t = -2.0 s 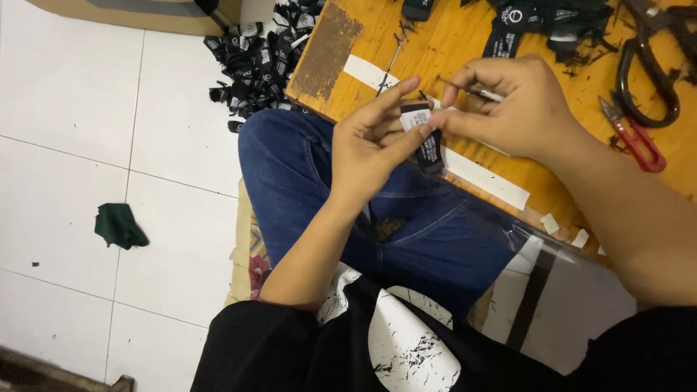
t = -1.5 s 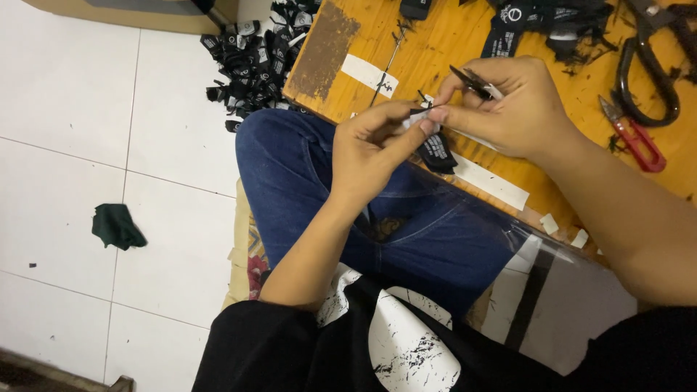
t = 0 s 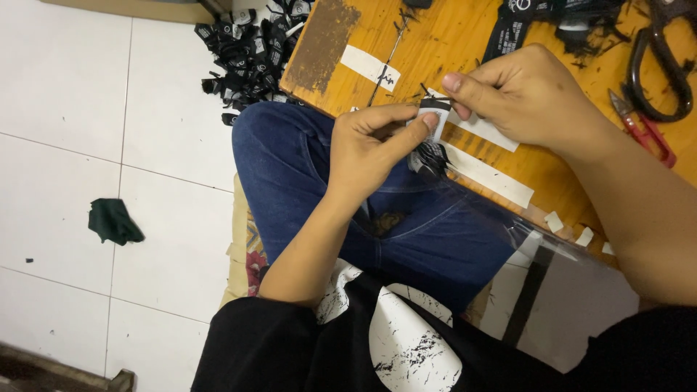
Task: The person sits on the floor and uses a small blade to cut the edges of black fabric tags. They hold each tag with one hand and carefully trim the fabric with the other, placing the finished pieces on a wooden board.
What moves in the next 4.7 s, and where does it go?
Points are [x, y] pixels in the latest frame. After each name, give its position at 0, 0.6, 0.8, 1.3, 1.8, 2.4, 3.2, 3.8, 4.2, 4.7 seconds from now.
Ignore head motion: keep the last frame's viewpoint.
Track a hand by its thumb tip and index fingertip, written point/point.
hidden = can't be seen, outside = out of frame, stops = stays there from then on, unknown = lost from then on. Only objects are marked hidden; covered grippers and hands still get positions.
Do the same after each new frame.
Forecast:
small trimming blade: [445, 100] [450, 91] [448, 103] [448, 100] [447, 98] [447, 101] [446, 99] [446, 101] [448, 86] [495, 104]
left hand: [429, 126]/[425, 114] [431, 125]/[427, 113] [430, 125]/[427, 113] [431, 126]/[428, 113] [430, 126]/[427, 112] [431, 127]/[429, 112] [431, 125]/[428, 113] [431, 126]/[428, 113] [430, 125]/[428, 110] [420, 118]/[426, 100]
right hand: [448, 83]/[461, 118] [454, 71]/[464, 111] [446, 85]/[459, 112] [445, 83]/[461, 117] [445, 80]/[461, 116] [442, 83]/[457, 116] [442, 82]/[457, 113] [442, 85]/[457, 110] [452, 69]/[460, 109] [451, 141]/[452, 125]

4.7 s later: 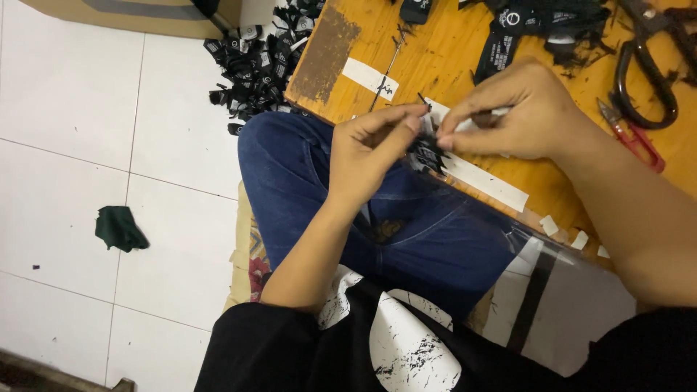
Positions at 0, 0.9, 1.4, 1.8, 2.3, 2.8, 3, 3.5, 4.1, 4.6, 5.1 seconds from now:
bunch of black and white fabric tags: [427, 143] [428, 142] [430, 137] [433, 138] [435, 141] [432, 153] [431, 156] [427, 148] stops
small trimming blade: [487, 112] [470, 96] [471, 92] [484, 87] [481, 90] [472, 98] [478, 82] [441, 106] stops
left hand: [415, 126]/[422, 109] [423, 135]/[406, 83] [421, 129]/[405, 97] [428, 131]/[419, 97] [424, 136]/[425, 115] [436, 152]/[432, 144] [433, 143]/[432, 144] [427, 134]/[428, 121] stops
right hand: [446, 147]/[446, 132] [434, 133]/[437, 113] [432, 118]/[440, 105] [434, 119]/[443, 108] [432, 120]/[439, 106] [437, 126]/[436, 115] [449, 102]/[442, 93] [444, 92]/[457, 125] [438, 99]/[455, 128] stops

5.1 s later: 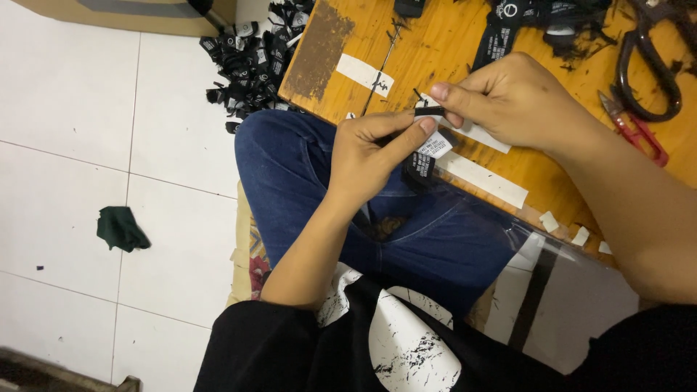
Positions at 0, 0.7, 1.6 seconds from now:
small trimming blade: [440, 108] [440, 110] [474, 80]
right hand: [435, 91]/[453, 127] [434, 96]/[448, 123] [437, 123]/[437, 95]

